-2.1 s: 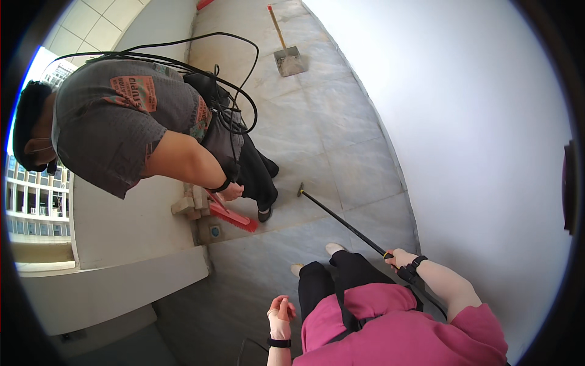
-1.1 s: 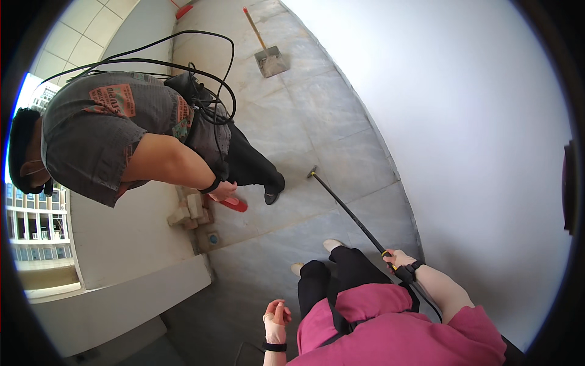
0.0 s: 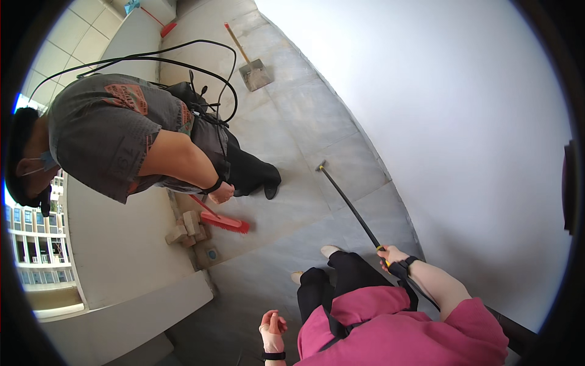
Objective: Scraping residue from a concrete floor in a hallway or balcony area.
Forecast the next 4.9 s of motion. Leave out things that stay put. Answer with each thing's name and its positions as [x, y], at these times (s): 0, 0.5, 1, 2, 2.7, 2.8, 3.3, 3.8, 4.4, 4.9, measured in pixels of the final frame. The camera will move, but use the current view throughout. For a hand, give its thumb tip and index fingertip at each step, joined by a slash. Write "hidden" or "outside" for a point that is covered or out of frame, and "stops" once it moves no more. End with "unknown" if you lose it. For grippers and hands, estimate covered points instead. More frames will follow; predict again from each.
long black-handled floor scraper: [356, 214] [343, 222] [345, 243] [318, 233] [305, 238] [318, 235] [288, 238] [330, 221] [308, 228] [304, 230]
left hand: [275, 315]/[279, 314] [264, 326]/[268, 325] [275, 336]/[279, 335] [282, 340]/[285, 339] [305, 340]/[307, 339] [321, 336]/[323, 335] [330, 333]/[332, 331] [334, 321]/[337, 320] [339, 318]/[341, 316] [345, 322]/[347, 320]
right hand: [379, 254]/[379, 253] [371, 263]/[372, 260] [400, 261]/[404, 254] [372, 229]/[374, 220] [352, 232]/[353, 224] [366, 227]/[366, 219] [328, 231]/[330, 223] [378, 209]/[379, 201] [352, 216]/[355, 209] [346, 221]/[350, 211]

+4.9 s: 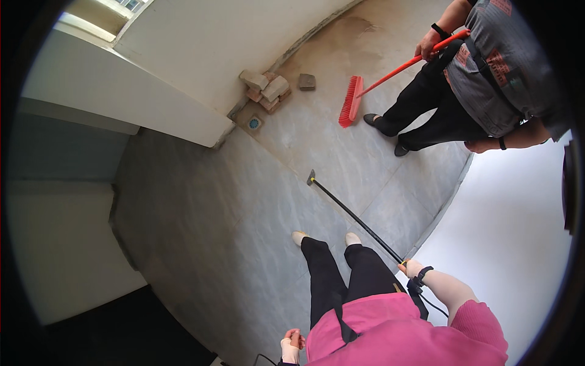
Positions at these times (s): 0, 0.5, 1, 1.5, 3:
long black-handled floor scraper: [362, 224] [369, 233] [324, 191] [304, 179] [259, 166]
left hand: [296, 329]/[297, 329] [269, 318]/[272, 319] [272, 320]/[275, 320] [256, 317]/[261, 318] [271, 206]/[280, 212]
right hand: [397, 265]/[404, 262] [407, 278]/[415, 276] [356, 231]/[365, 234] [334, 216]/[344, 220] [272, 190]/[276, 187]

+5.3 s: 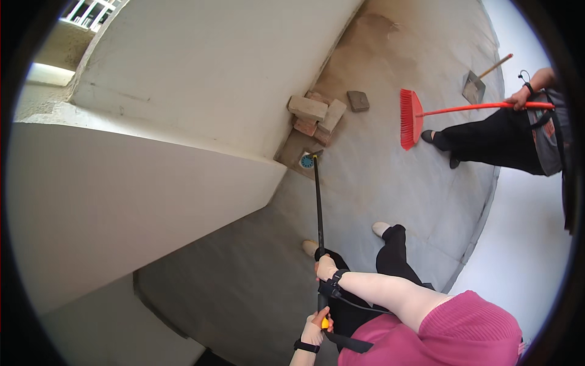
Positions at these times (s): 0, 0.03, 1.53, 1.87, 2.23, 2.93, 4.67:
long black-handled floor scraper: [321, 236] [318, 236] [310, 228] [338, 228] [363, 213] [376, 205] [363, 205]
left hand: [327, 309]/[329, 315] [323, 310]/[324, 316] [321, 301]/[323, 307] [365, 300]/[366, 305] [410, 265]/[415, 269] [428, 253]/[432, 257] [420, 242]/[427, 247]
right hand: [315, 261]/[316, 265] [312, 261]/[312, 266] [309, 261]/[309, 263] [340, 260]/[340, 264] [377, 242]/[379, 244] [390, 230]/[392, 234] [380, 222]/[382, 222]

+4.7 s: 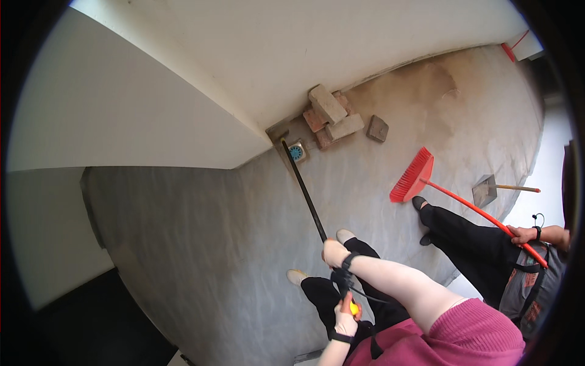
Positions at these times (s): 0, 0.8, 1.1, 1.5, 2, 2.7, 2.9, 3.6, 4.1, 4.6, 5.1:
long black-handled floor scraper: [318, 225] [321, 224] [322, 243] [324, 241] [317, 239] [328, 262] [337, 283] [357, 294] [381, 333] [372, 342] [373, 348]
left hand: [348, 294]/[352, 302] [353, 290]/[360, 299] [357, 308]/[363, 315] [355, 311]/[360, 318] [340, 310]/[347, 318] [330, 341]/[334, 340] [312, 355]/[314, 340] [351, 343]/[352, 332] [361, 347]/[361, 335] [358, 355]/[357, 343] [362, 364]/[363, 354]
right hand: [325, 250]/[326, 251] [328, 251]/[330, 248] [333, 270]/[334, 266] [330, 269]/[333, 263] [318, 266]/[320, 263] [317, 284]/[319, 292] [312, 284]/[308, 291] [346, 276]/[341, 279] [395, 302]/[394, 301] [368, 304]/[367, 300] outside

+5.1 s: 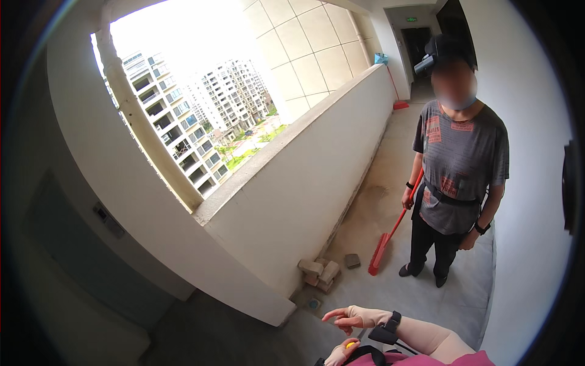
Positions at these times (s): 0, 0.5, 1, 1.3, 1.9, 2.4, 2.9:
long black-handled floor scraper: [359, 332] [362, 334] [365, 334] stops
left hand: [356, 344]/[358, 341] [352, 345]/[355, 343] [358, 344]/[361, 341] [362, 348]/[364, 345] [363, 351]/[368, 348] [357, 350]/[361, 347] [362, 348]/[364, 345]
right hand: [341, 323]/[329, 321] [441, 344]/[441, 345] [410, 328]/[409, 326] [371, 318]/[365, 314] [423, 300]/[412, 306] [426, 348]/[428, 349] [419, 348]/[421, 347]

